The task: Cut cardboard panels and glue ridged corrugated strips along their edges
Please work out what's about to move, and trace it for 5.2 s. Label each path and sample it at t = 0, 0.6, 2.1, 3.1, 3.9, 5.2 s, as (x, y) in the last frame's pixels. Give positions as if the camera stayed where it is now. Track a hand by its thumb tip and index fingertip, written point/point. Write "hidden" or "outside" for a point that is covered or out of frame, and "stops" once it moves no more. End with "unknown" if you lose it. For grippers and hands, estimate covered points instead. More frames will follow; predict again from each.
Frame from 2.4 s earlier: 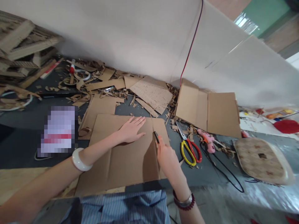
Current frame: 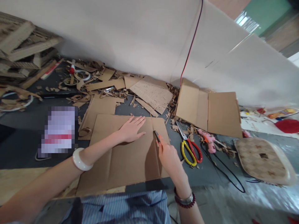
creased flat cardboard sheet: (127, 153) hidden (127, 153) (127, 153) (128, 153) (139, 139)
red and black utility knife: (158, 140) (159, 144) (161, 163) (165, 184) (189, 173) (193, 161)
right hand: (161, 144)/(160, 136) (162, 149)/(160, 139) (167, 177)/(162, 158) (178, 208)/(166, 181) (186, 176)/(186, 163) (188, 162)/(187, 160)

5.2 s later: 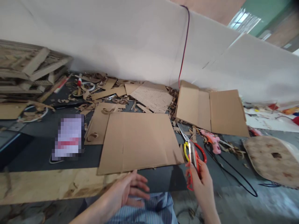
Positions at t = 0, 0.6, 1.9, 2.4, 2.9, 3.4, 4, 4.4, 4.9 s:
creased flat cardboard sheet: (139, 142) (139, 144) (130, 158) stops
red and black utility knife: (194, 162) (180, 151) (157, 128) (157, 125) (159, 127) (158, 124) (157, 128) (158, 130) (158, 133)
left hand: (140, 170)/(146, 184) (148, 146)/(149, 120) (141, 159)/(147, 129) (143, 157)/(147, 127) stops
right hand: (189, 163)/(188, 161) (178, 151)/(177, 144) (158, 131)/(156, 125) (159, 127)/(157, 122) (159, 129)/(157, 126) (160, 126)/(156, 123) (158, 132)/(157, 127) (159, 134)/(158, 128) (160, 137)/(158, 130)

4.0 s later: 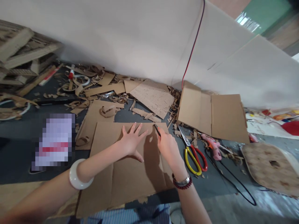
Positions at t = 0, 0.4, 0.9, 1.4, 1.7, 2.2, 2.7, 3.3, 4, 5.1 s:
red and black utility knife: (158, 132) (159, 133) (159, 137) (160, 142) (160, 144) (161, 149) (163, 156) (165, 164) (168, 175) (172, 198)
right hand: (160, 136)/(158, 130) (160, 138)/(159, 131) (162, 142)/(159, 134) (163, 148)/(160, 139) (164, 151)/(161, 141) (165, 155)/(162, 145) (167, 164)/(164, 151) (169, 173)/(166, 158) (173, 187)/(168, 171) (181, 217)/(172, 195)

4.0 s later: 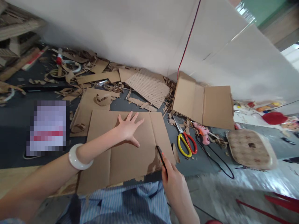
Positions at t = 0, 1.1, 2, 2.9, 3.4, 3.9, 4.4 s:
red and black utility knife: (162, 158) (165, 177) (169, 144) (155, 123) (154, 122) (155, 127) (156, 131)
right hand: (166, 168)/(162, 155) (172, 190)/(165, 174) (171, 148)/(166, 136) (157, 126)/(156, 119) (156, 125)/(155, 120) (158, 132)/(156, 124) (159, 138)/(157, 128)

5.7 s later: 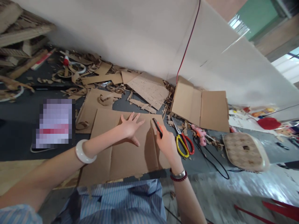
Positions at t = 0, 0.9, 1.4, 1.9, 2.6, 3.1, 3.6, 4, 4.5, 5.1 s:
creased flat cardboard sheet: (126, 146) (127, 146) (126, 147) (126, 146) (125, 146) (126, 143) (129, 137) (131, 132) (132, 132) (129, 148)
red and black utility knife: (158, 128) (156, 125) (158, 135) (159, 143) (161, 156) (163, 164) (164, 152) (166, 163) (184, 168) (157, 127)
right hand: (159, 132)/(157, 123) (157, 128)/(155, 123) (160, 140)/(158, 131) (162, 148)/(158, 137) (165, 165)/(161, 150) (168, 173)/(162, 158) (167, 158)/(163, 146) (171, 170)/(165, 155) (182, 169)/(178, 158) (160, 132)/(158, 123)

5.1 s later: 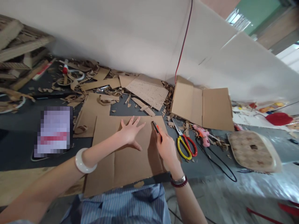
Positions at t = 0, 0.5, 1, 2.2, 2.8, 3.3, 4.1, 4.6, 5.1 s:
red and black utility knife: (156, 130) (156, 125) (156, 123) (161, 142) (162, 146) (165, 156) (181, 202) (183, 134) (184, 137)
right hand: (160, 135)/(158, 125) (157, 130)/(156, 121) (157, 127)/(159, 128) (164, 149)/(165, 148) (165, 154)/(165, 153) (167, 165)/(168, 163) (185, 207)/(179, 207) (171, 142)/(177, 133) (151, 168)/(158, 148)

